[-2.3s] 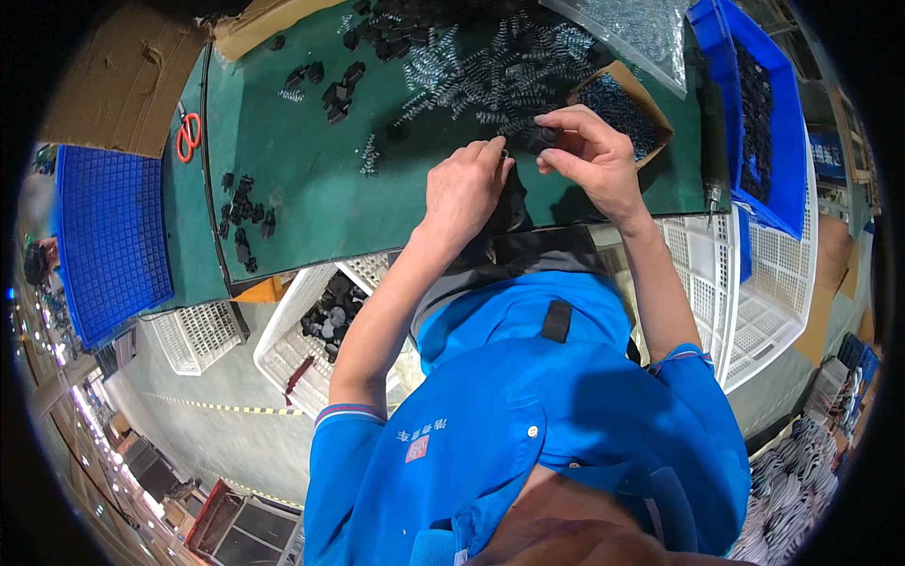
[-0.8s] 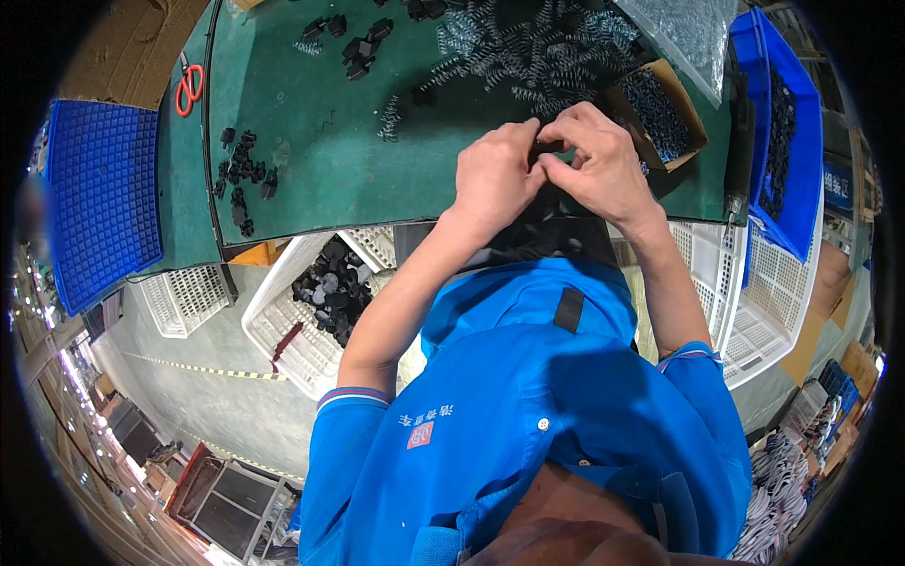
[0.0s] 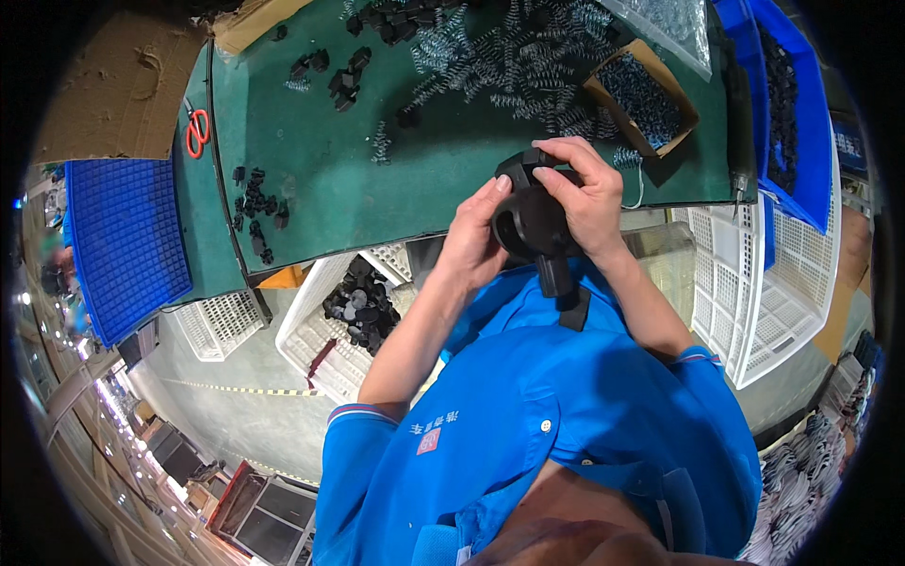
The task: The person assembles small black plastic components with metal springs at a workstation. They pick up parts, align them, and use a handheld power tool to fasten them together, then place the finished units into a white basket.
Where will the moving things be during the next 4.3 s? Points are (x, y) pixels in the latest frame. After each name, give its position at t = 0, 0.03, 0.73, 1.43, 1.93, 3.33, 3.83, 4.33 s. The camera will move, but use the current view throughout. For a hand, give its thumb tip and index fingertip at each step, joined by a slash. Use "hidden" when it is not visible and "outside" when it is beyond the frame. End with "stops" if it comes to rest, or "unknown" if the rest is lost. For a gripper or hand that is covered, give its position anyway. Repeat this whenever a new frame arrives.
round black plastic housing: (534, 221) (534, 222) (499, 185) (471, 186) (469, 183) (480, 185) (479, 183) hidden
dark green electric screwdriver: (740, 127) (740, 127) (740, 127) (740, 127) (740, 128) (632, 64) stops
small black plastic clip: (544, 158) (544, 161) (531, 158) (526, 165) hidden hidden hidden hidden
left hand: (501, 175)/(525, 173) (501, 178)/(525, 173) (504, 167)/(501, 133) (514, 183)/(508, 153) (519, 175)/(509, 150) (528, 172)/(516, 155) (528, 171)/(516, 155) unknown
right hand: (539, 173)/(538, 148) (541, 175)/(539, 150) (529, 171)/(525, 153) (541, 167)/(530, 155) (731, 113)/(762, 114) (557, 87)/(556, 85) (558, 89)/(566, 55) (558, 90)/(565, 63)

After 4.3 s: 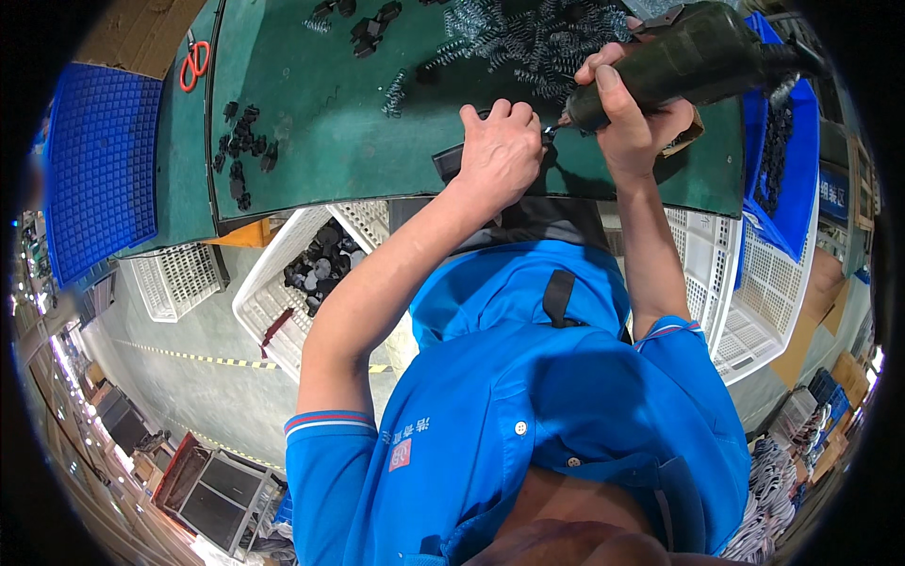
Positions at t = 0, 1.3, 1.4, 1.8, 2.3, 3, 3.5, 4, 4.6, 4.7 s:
dark green electric screwdriver: (667, 65) (725, 123) (723, 137) stops
handful of small black plastic pieces: (365, 25) (365, 25) (365, 25) (365, 25) (300, 23) (267, 150) (248, 142) stops
right hand: (600, 71)/(611, 49) (728, 118)/(738, 106) (681, 99)/(681, 83) (650, 107)/(648, 98) (658, 106)/(661, 104) (661, 112)/(663, 106) (658, 107)/(657, 100) (653, 119)/(652, 114) (704, 149)/(709, 135) (722, 196)/(730, 183)

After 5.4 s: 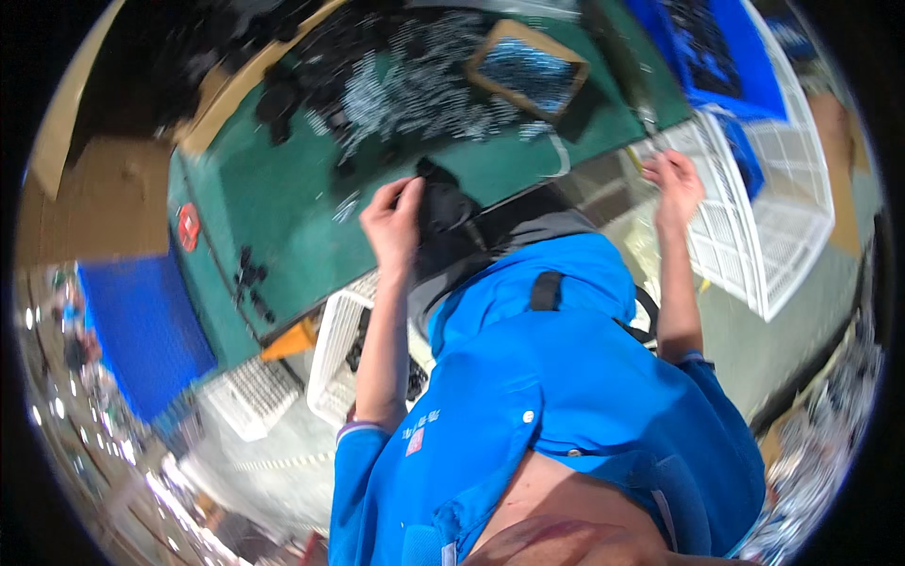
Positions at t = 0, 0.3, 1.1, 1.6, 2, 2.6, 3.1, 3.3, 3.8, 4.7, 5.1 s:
round black plastic housing: (443, 207) (438, 210) (437, 208) (437, 208) (459, 195) (431, 202) (433, 209) (434, 210) (441, 209) (434, 216) (445, 234)
small black plastic clip: hidden hidden hidden hidden hidden (394, 137) (429, 158) (439, 164) (426, 155) (409, 170) (419, 185)
small bunch of metal springs: (345, 208) (345, 208) (349, 194) (332, 171) hidden hidden hidden hidden (403, 181) hidden hidden
left hand: (414, 186)/(411, 183) (403, 200)/(394, 191) (357, 198)/(348, 189) (346, 169)/(329, 161) (444, 163)/(445, 150) (398, 184)/(386, 177) (397, 181)/(385, 171) (405, 175)/(396, 164) (417, 191)/(384, 168) (392, 202)/(403, 183) (404, 207)/(415, 180)
right hand: (658, 156)/(659, 150) (662, 159)/(665, 155) (666, 154)/(667, 153) (684, 130)/(697, 117) (446, 99)/(435, 88) (405, 145)/(388, 135) (433, 172)/(420, 157) (443, 178)/(431, 161) (426, 170)/(417, 151) (409, 183)/(406, 166) (424, 193)/(420, 175)

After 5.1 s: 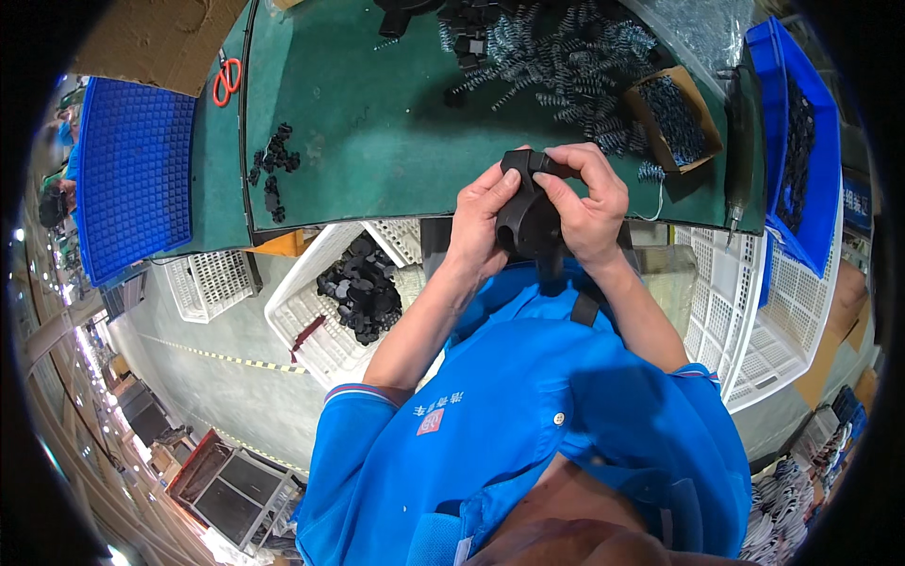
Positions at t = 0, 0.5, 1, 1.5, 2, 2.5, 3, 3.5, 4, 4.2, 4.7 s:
round black plastic housing: (532, 219) (538, 186) (505, 197) (498, 186) (502, 185) (507, 187) (507, 188) (508, 190) (463, 194) (352, 260) hidden
round black plastic housing: (404, 7) (404, 7) (404, 7) (404, 7) (404, 7) (404, 7) (404, 7) (404, 7) (404, 7) (404, 7) outside
dark green electric screwdriver: (740, 153) (740, 153) (740, 153) (735, 145) (776, 151) (671, 86) (667, 89) (645, 114) (760, 132) (756, 127) (754, 148)
left hand: (513, 174)/(528, 152) (543, 183)/(541, 142) (550, 194)/(544, 166) (544, 187)/(537, 164) (553, 186)/(546, 165) (557, 189)/(549, 168) (558, 186)/(549, 172) (557, 186)/(549, 174) (475, 204)/(462, 175) (364, 264)/(345, 245) outside
right hand: (543, 173)/(551, 155) (560, 185)/(560, 166) (572, 188)/(565, 170) (718, 147)/(747, 146) (762, 146)/(755, 116) (615, 100)/(614, 92) (589, 116)/(605, 65) (571, 150)/(577, 79) (747, 143)/(767, 134) (744, 138)/(754, 121) (673, 118)/(674, 112)

